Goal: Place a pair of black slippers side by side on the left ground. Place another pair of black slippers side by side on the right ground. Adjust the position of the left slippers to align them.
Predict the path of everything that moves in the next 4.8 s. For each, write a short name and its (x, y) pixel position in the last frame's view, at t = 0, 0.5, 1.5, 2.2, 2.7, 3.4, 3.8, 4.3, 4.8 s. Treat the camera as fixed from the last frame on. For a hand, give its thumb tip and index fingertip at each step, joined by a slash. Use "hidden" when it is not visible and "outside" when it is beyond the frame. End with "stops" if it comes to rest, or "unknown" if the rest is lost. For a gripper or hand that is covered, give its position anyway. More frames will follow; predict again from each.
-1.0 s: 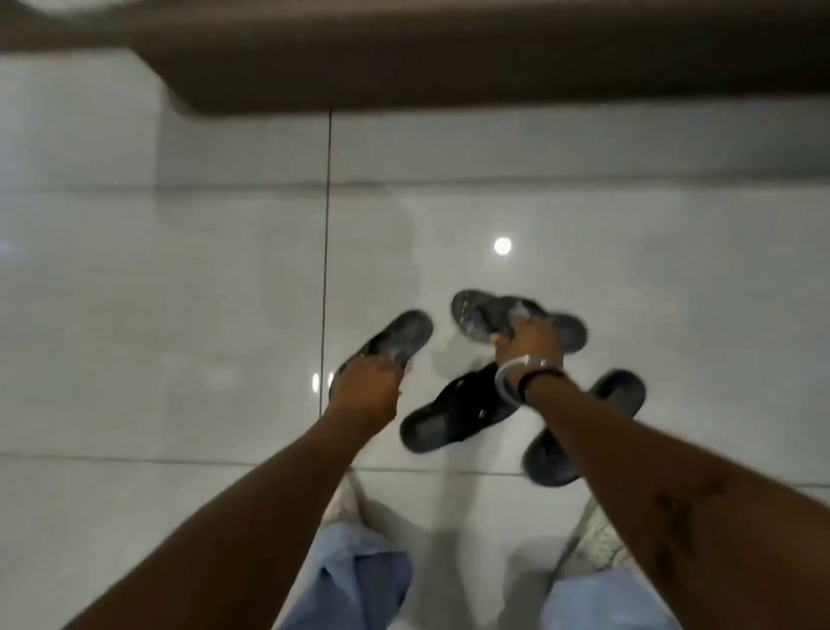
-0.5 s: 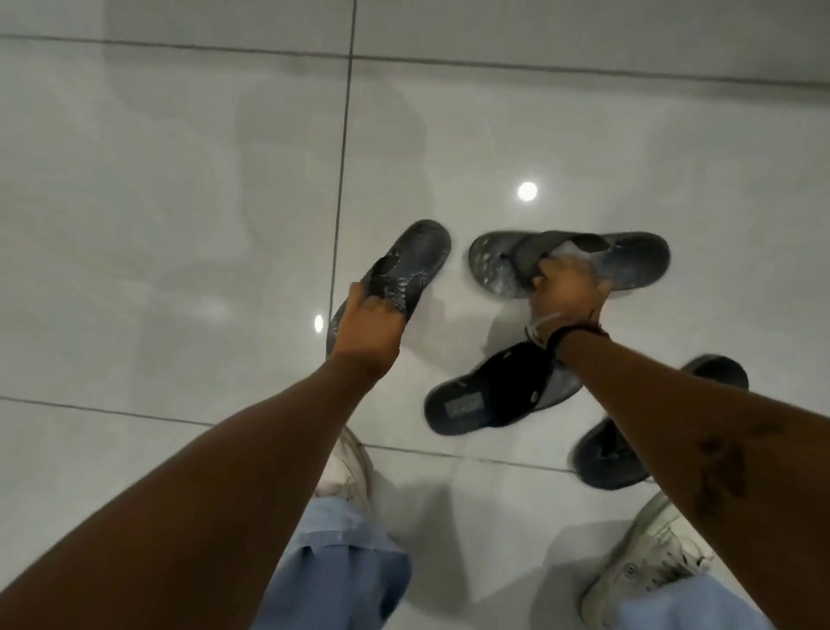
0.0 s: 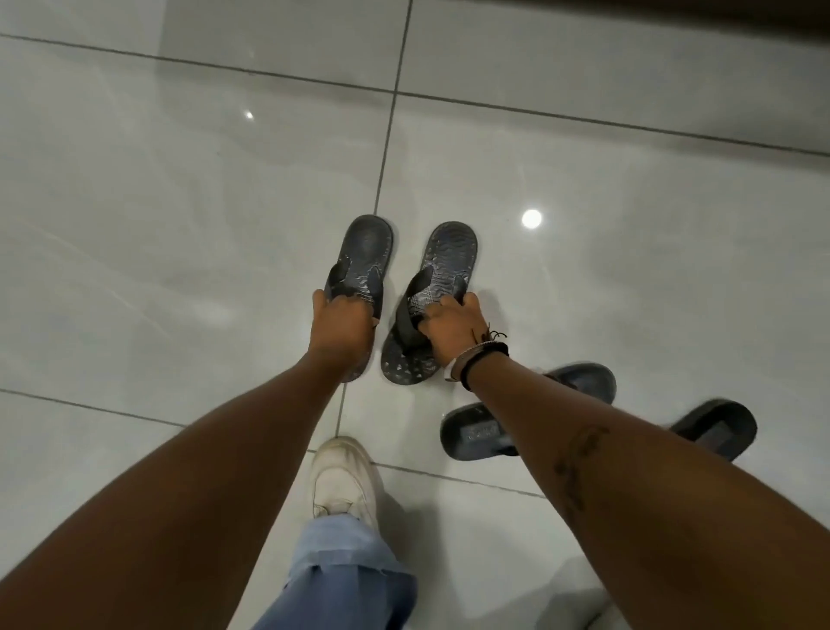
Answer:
black patterned flip-flop: (358, 294) (367, 300) (367, 300) (354, 289) (356, 286) (367, 291) (354, 237) (352, 159) (357, 163)
black patterned flip-flop: (432, 303) (443, 307) (443, 307) (428, 302) (420, 302) (427, 315) (408, 262) (410, 170) (417, 180)
black flip-flop with heel label: (525, 412) (534, 412) (654, 358) (643, 350) stops
black flip-flop with heel label: (687, 452) (687, 468) (747, 383) (728, 370) stops
left hand: (361, 320)/(365, 332) (550, 372)/(514, 387) (682, 391)/(674, 394) (410, 295)/(376, 303) (395, 287)/(384, 292) (399, 319)/(393, 313) (382, 252)/(382, 248) (390, 139)/(371, 147) (403, 148)/(377, 157)
right hand: (431, 334)/(427, 328) (647, 441)/(671, 437) (724, 413)/(711, 400) (477, 326)/(521, 288) (481, 330)/(521, 289) (482, 325)/(521, 289) (491, 342)/(515, 281) (498, 346)/(518, 284) (500, 347)/(520, 285)

